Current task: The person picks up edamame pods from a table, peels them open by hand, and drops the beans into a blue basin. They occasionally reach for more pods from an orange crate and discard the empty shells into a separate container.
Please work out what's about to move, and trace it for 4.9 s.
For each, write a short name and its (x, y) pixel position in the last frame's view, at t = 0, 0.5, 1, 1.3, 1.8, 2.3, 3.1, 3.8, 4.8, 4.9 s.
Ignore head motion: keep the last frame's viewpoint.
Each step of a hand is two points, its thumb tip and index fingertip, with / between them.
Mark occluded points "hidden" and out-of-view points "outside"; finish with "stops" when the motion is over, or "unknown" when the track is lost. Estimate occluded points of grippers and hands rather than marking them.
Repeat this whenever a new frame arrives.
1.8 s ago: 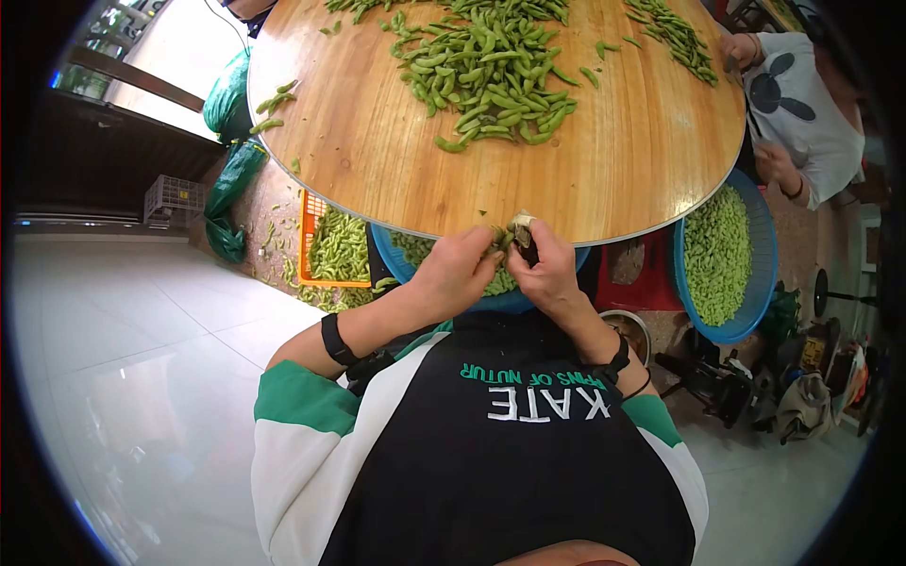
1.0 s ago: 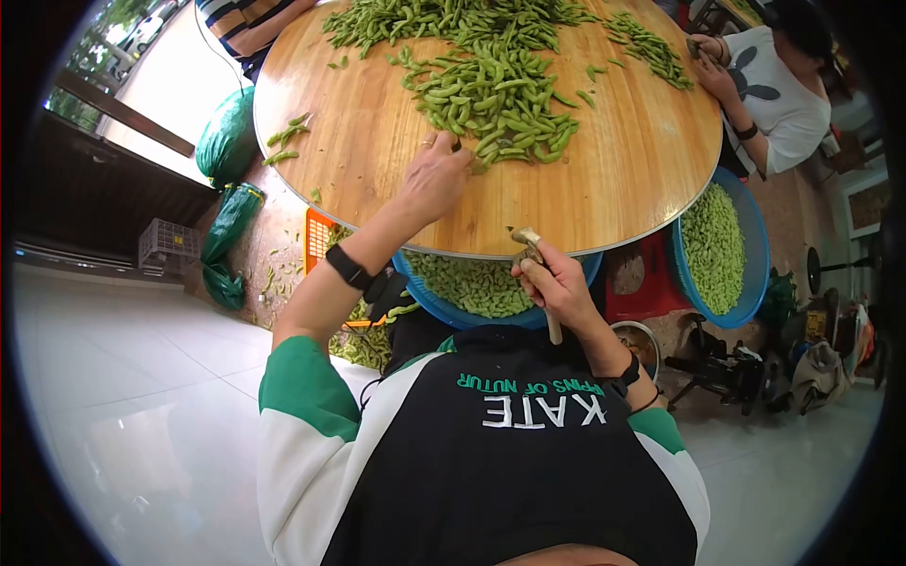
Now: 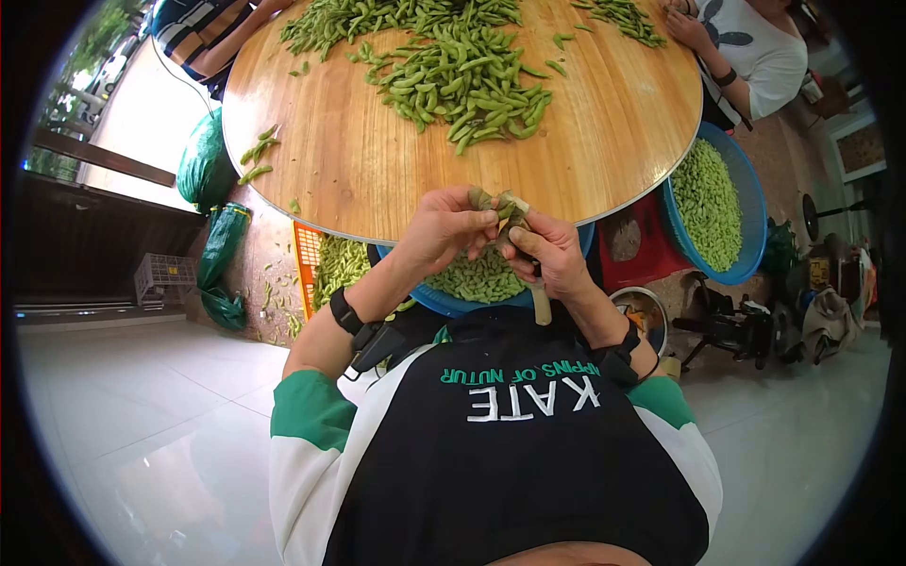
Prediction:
small knife with black grip and cream end: (537, 275) (541, 292) (544, 291) (546, 288) (532, 273) (546, 289) (549, 279) (547, 260) (546, 274) (546, 274)
green edamame pod: (505, 212) (498, 228) (506, 217) (508, 225) (498, 233) (501, 229) (460, 238) hidden hidden hidden
green edamame pod: hidden hidden hidden hidden hidden hidden hidden (438, 118) (517, 200) (517, 199)
left hand: (491, 212)/(491, 211) (489, 234)/(481, 214) (497, 221)/(496, 230) (496, 221)/(501, 229) (496, 226)/(504, 222) (500, 225)/(505, 224) (448, 244)/(447, 234) (441, 128)/(433, 123) (501, 209)/(508, 207) (501, 208)/(508, 204)
right hand: (518, 229)/(500, 220) (519, 231)/(498, 224) (526, 231)/(504, 217) (528, 233)/(506, 225) (508, 246)/(495, 224) (517, 247)/(498, 221) (530, 224)/(512, 208) (534, 205)/(520, 194) (528, 220)/(506, 195) (530, 220)/(506, 195)

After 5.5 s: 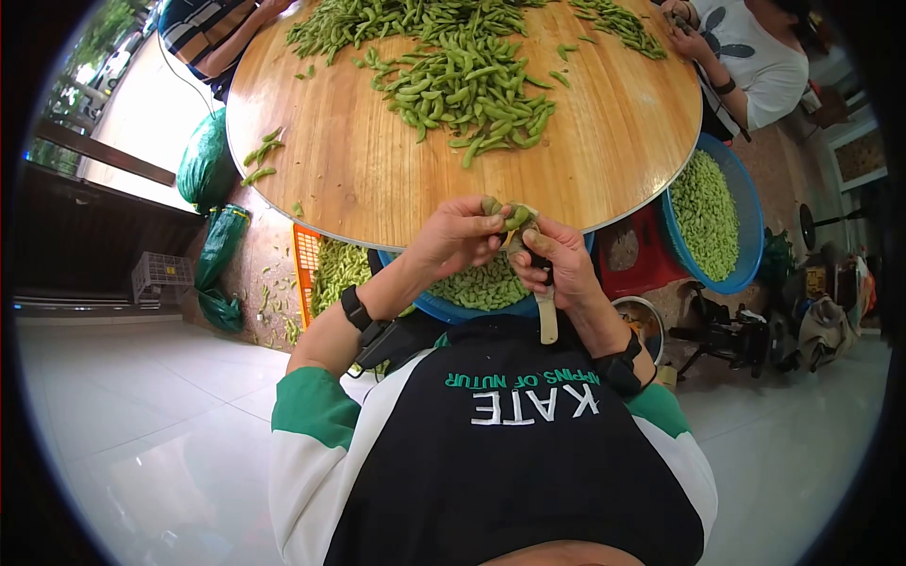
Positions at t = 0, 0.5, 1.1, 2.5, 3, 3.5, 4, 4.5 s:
small knife with black grip and cream end: (545, 287) (542, 295) (552, 278) (518, 280) (552, 285) (538, 288) (538, 281) (551, 285)
green edamame pod: (470, 156) (470, 156) (470, 156) (470, 156) (454, 152) (505, 211) stops
left hand: (498, 220)/(507, 215) (497, 233)/(497, 217) (504, 229)/(506, 246) (416, 270)/(421, 259) (446, 166)/(437, 157) (490, 217)/(494, 221) (491, 214)/(498, 209) (500, 220)/(496, 203)
right hand: (532, 232)/(510, 216) (529, 227)/(509, 218) (523, 230)/(518, 211) (504, 278)/(503, 263) (532, 244)/(514, 223) (524, 231)/(506, 229) (520, 227)/(505, 208) (529, 213)/(514, 206)

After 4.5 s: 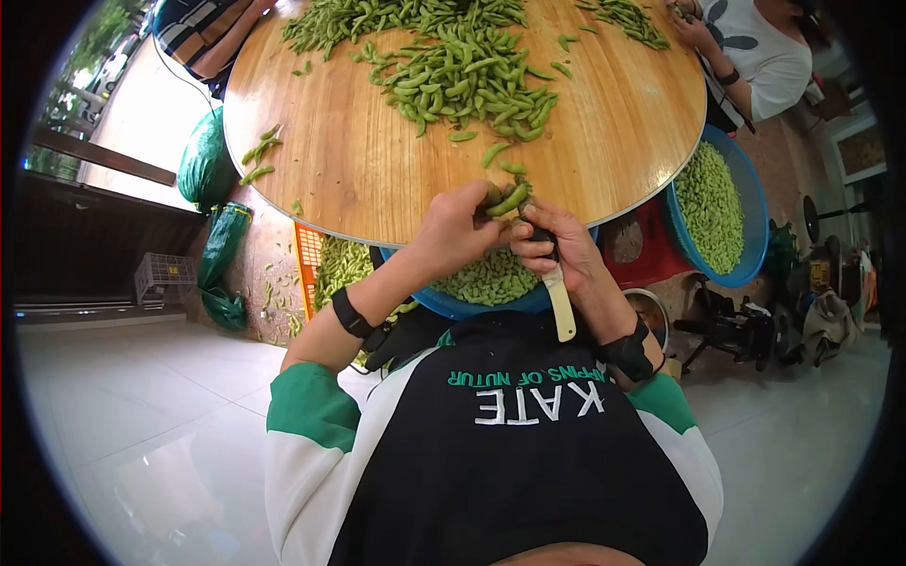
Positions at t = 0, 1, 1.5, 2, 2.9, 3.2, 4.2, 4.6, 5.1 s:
small knife with black grip and cream end: (555, 282) (552, 271) (555, 282) (573, 280) (571, 286) (539, 295) (546, 276) (549, 281) (552, 252)
green edamame pod: (510, 201) (518, 223) (522, 242) (522, 257) (524, 250) (453, 234) hidden hidden hidden
green edamame pod: (493, 153) (493, 153) (493, 153) (493, 153) (493, 153) (493, 153) (515, 189) (521, 199) (527, 229)
left hand: (502, 215)/(498, 198) (512, 220)/(507, 237) (525, 215)/(518, 211) (515, 245)/(527, 234) (539, 266)/(541, 221) (450, 237)/(450, 224) (505, 193)/(506, 200) (511, 200)/(510, 204) (516, 215)/(522, 222)
right hand: (532, 208)/(516, 201) (537, 208)/(537, 212) (538, 223)/(541, 229) (539, 243)/(547, 249) (541, 237)/(540, 245) (505, 241)/(480, 233) (540, 209)/(517, 193) (539, 220)/(518, 208) (532, 245)/(528, 213)

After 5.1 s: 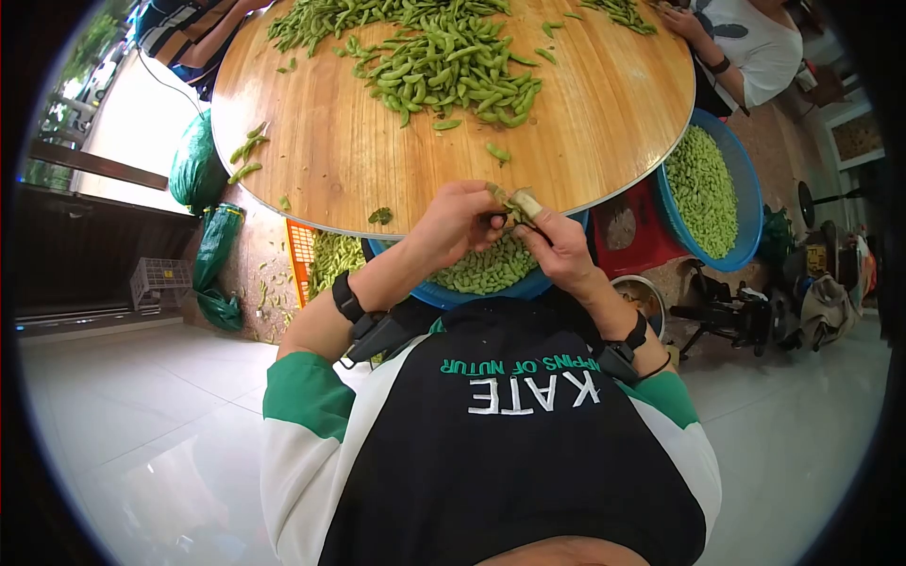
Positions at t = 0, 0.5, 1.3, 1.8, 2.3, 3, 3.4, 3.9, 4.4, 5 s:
small knife with black grip and cream end: (538, 236) (533, 258) (545, 266) (528, 251) (530, 253) (538, 270) (532, 259) (537, 255) (544, 262) (545, 277)
green edamame pod: (512, 214) (427, 203) (351, 174) stops
short green edamame pod: (497, 153) (497, 153) (467, 148) (499, 170) (503, 174) (506, 180) (509, 176) (517, 196) (523, 209) (522, 251)
left hand: (501, 200)/(506, 206) (424, 212)/(431, 202) (463, 155)/(467, 144) (490, 178)/(489, 172) (490, 178)/(491, 183) (492, 195)/(493, 185) (499, 177)/(497, 182) (506, 208)/(505, 203) (512, 222)/(508, 221) (510, 261)/(511, 255)
right hand: (518, 230)/(513, 197) (515, 261)/(510, 239) (531, 216)/(515, 193) (510, 195)/(494, 190) (515, 195)/(498, 175) (525, 195)/(508, 186) (523, 196)/(509, 187) (527, 199)/(521, 198) (530, 214)/(526, 212) (529, 256)/(525, 241)

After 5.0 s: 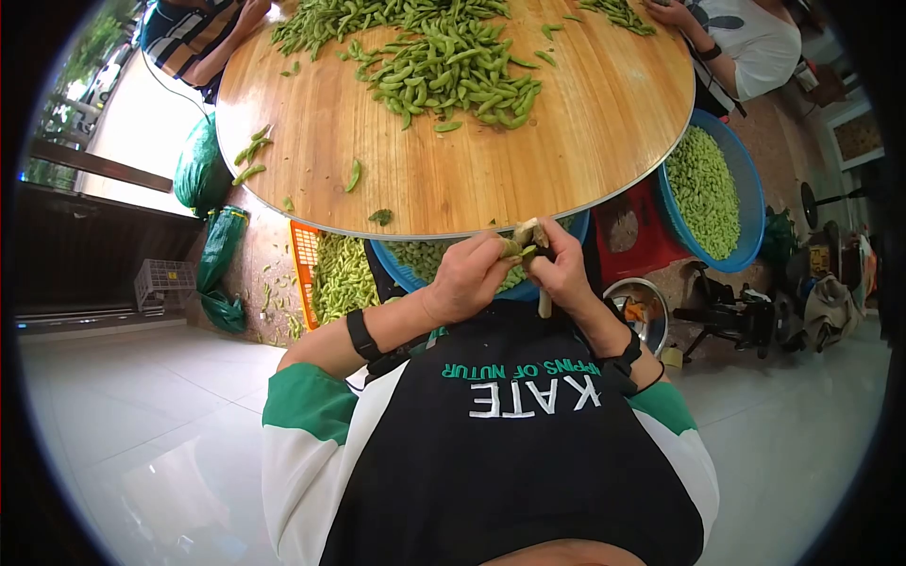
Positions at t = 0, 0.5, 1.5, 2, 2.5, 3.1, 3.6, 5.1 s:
small knife with black grip and cream end: (545, 276) (540, 282) (544, 282) (539, 280) (532, 279) (530, 278) (512, 250) (530, 268)
short green edamame pod: (521, 250) (515, 196) (322, 177) stops
green edamame pod: (447, 127) (447, 127) (446, 119) hidden hidden hidden (333, 172) (333, 172)
green edamame pod: hidden hidden hidden hidden hidden (399, 105) (461, 155) (501, 186)
left hand: (510, 261)/(511, 254) (525, 232)/(515, 196) (448, 128)/(447, 119) (374, 153)/(368, 150) (386, 157)/(386, 148) (394, 105)/(400, 97) (451, 162)/(450, 155) (489, 191)/(489, 200)
right hand: (529, 255)/(524, 240) (521, 287)/(514, 276) (538, 222)/(518, 219) (528, 226)/(509, 221) (514, 230)/(498, 225) (515, 226)/(500, 223) (494, 190)/(477, 170) (521, 201)/(501, 189)

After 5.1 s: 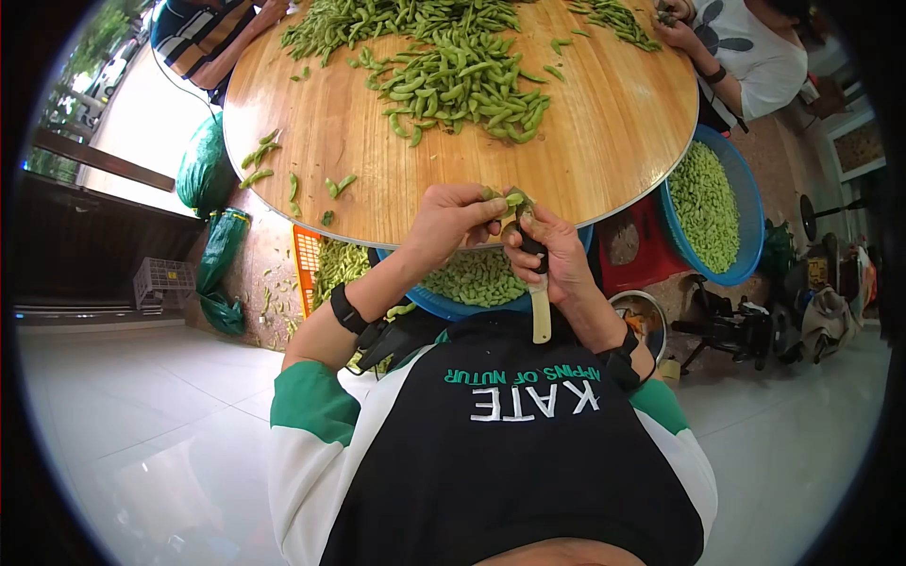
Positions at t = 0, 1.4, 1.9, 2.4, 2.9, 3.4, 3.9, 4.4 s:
small knife with black grip and cream end: (538, 282) (545, 272) (540, 274) (531, 283) (536, 288) (546, 292) (542, 292) (554, 241)
green edamame pod: (512, 201) (375, 190) (330, 171) stops
green edamame pod: hidden hidden (399, 127) (468, 184) (507, 206) (517, 212) (518, 208) (526, 219)
left hand: (500, 205)/(499, 214) (361, 200)/(364, 191) (390, 133)/(397, 120) (455, 197)/(454, 186) (497, 222)/(495, 218) (499, 217)/(503, 215) (506, 218)/(502, 215) (516, 231)/(506, 234)
right hand: (531, 216)/(511, 204) (520, 273)/(527, 262) (514, 276)/(515, 263) (512, 230)/(492, 208) (523, 231)/(499, 205) (533, 231)/(510, 216) (532, 226)/(513, 210) (529, 227)/(538, 203)

